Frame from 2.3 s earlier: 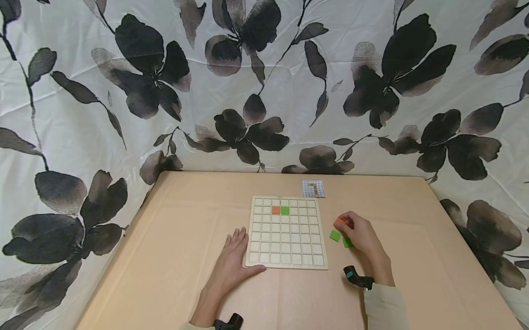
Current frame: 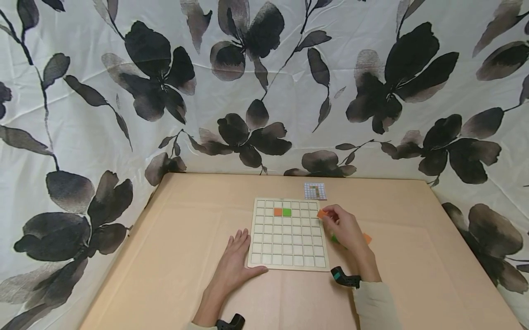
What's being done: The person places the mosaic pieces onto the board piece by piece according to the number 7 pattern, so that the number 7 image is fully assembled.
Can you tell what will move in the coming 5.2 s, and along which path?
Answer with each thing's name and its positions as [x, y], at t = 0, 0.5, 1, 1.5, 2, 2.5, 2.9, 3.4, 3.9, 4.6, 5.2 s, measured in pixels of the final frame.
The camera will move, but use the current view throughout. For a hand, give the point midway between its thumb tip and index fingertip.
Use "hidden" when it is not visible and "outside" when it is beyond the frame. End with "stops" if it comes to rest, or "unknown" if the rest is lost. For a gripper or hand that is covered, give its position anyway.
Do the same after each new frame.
orange square mosaic tile: [322, 214] [315, 213] [307, 212] [303, 210] [299, 210] [296, 213] [295, 214] [295, 214] [295, 213] [295, 214] [297, 208]
right hand: [322, 215] [315, 214] [307, 213] [303, 210] [298, 210] [296, 213] [295, 213] [294, 214] [295, 213] [294, 215] [295, 218]

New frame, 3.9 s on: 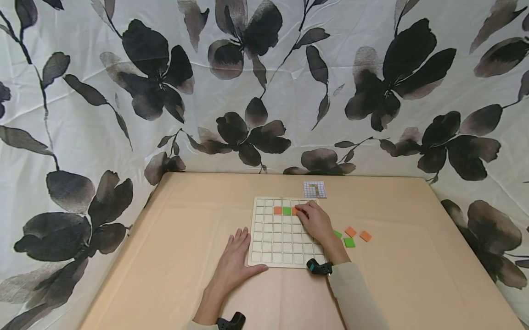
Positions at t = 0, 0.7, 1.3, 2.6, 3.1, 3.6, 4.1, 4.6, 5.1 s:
green square mosaic tile: [338, 235] [338, 235] [338, 235] [338, 235] [338, 235] [338, 235] [338, 235] [341, 222] [339, 221]
right hand: [295, 211] [294, 213] [295, 215] [310, 216] [317, 217] [328, 217] [332, 220] [333, 225] [333, 225]

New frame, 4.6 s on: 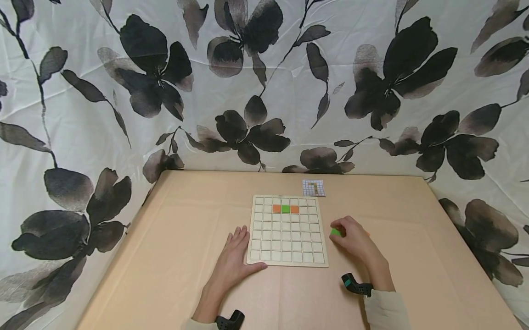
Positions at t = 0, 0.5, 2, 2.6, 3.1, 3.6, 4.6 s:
green square mosaic tile: [336, 233] [335, 231] [334, 226] [331, 223] [326, 223] [318, 222] [307, 218]
right hand: [331, 232] [331, 232] [331, 227] [328, 224] [324, 224] [317, 223] [306, 218]

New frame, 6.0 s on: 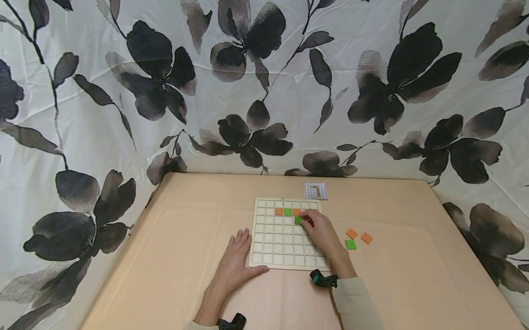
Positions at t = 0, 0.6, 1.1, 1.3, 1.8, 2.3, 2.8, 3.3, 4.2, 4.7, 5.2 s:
right hand: [298, 220] [297, 220] [296, 222] [296, 222] [296, 222] [297, 222] [299, 223] [304, 225] [314, 227] [323, 227] [332, 227]

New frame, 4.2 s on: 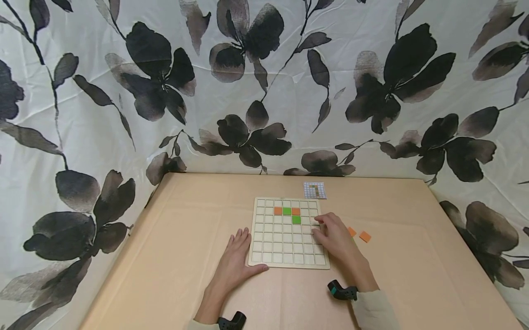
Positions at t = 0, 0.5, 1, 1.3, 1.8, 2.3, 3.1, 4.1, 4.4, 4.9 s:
right hand: [313, 226] [322, 226] [330, 226] [335, 226] [338, 228] [342, 234] [345, 237] [345, 233] [343, 232] [340, 229]

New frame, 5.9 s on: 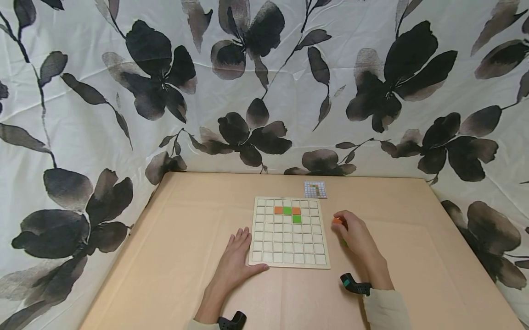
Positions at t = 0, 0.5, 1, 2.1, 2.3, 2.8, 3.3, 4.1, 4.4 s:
orange square mosaic tile: [337, 221] [327, 219] [319, 218] [306, 223] [304, 224] [299, 226] stops
right hand: [334, 222] [324, 221] [316, 220] [304, 224] [302, 226] [299, 227] [298, 227] stops

